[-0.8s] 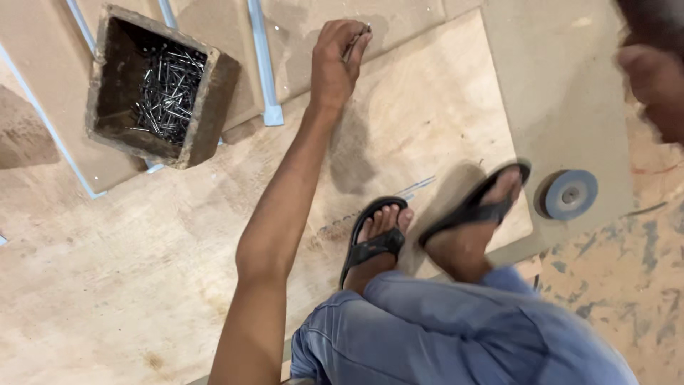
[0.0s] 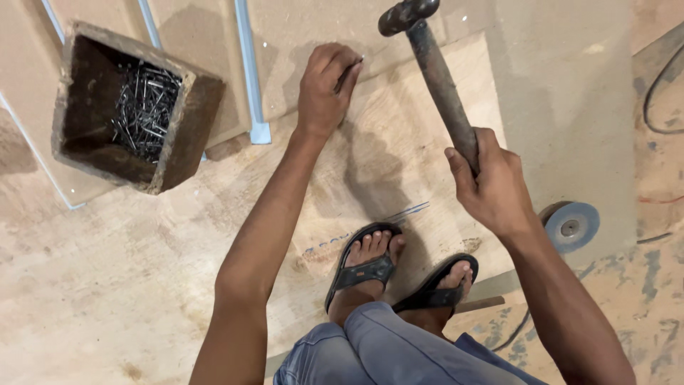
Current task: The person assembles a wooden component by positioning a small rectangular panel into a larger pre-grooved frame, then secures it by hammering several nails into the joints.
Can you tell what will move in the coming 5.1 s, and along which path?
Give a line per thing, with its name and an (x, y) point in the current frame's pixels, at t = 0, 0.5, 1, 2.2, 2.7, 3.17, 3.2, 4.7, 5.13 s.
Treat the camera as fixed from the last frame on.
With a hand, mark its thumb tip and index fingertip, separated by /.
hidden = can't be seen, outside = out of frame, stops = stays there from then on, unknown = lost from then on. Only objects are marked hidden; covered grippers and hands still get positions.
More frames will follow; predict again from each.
ball-peen hammer: (440, 86) (434, 98) (430, 94) (551, 151) (614, 117) (596, 103) (641, 167) (637, 235) (546, 103)
left hand: (359, 66)/(354, 59) (370, 70)/(364, 60) (366, 68)/(361, 60) (355, 72)/(353, 64) (351, 87)/(351, 73) (352, 147)/(354, 124) stops
right hand: (451, 151)/(465, 140) (447, 155)/(465, 140) (446, 161)/(465, 154) (458, 178)/(462, 184) (489, 174)/(496, 163) (487, 185)/(497, 174) (497, 193)/(506, 183) (493, 196)/(492, 189) (457, 178)/(465, 170)

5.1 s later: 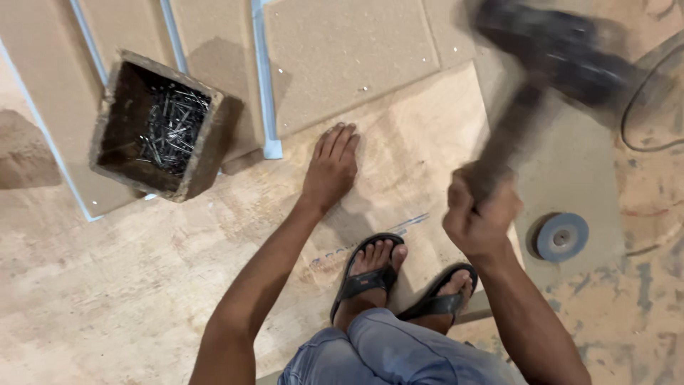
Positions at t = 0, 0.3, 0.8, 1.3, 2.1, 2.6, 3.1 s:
ball-peen hammer: (520, 112) (399, 122) (388, 123) (375, 124) (400, 115) (391, 119) (443, 110)
right hand: (448, 180)/(455, 173) (410, 167)/(422, 161) (407, 167)/(419, 160) (403, 162)/(415, 155) (409, 166)/(417, 163) (404, 164)/(414, 157) (429, 172)/(440, 165)

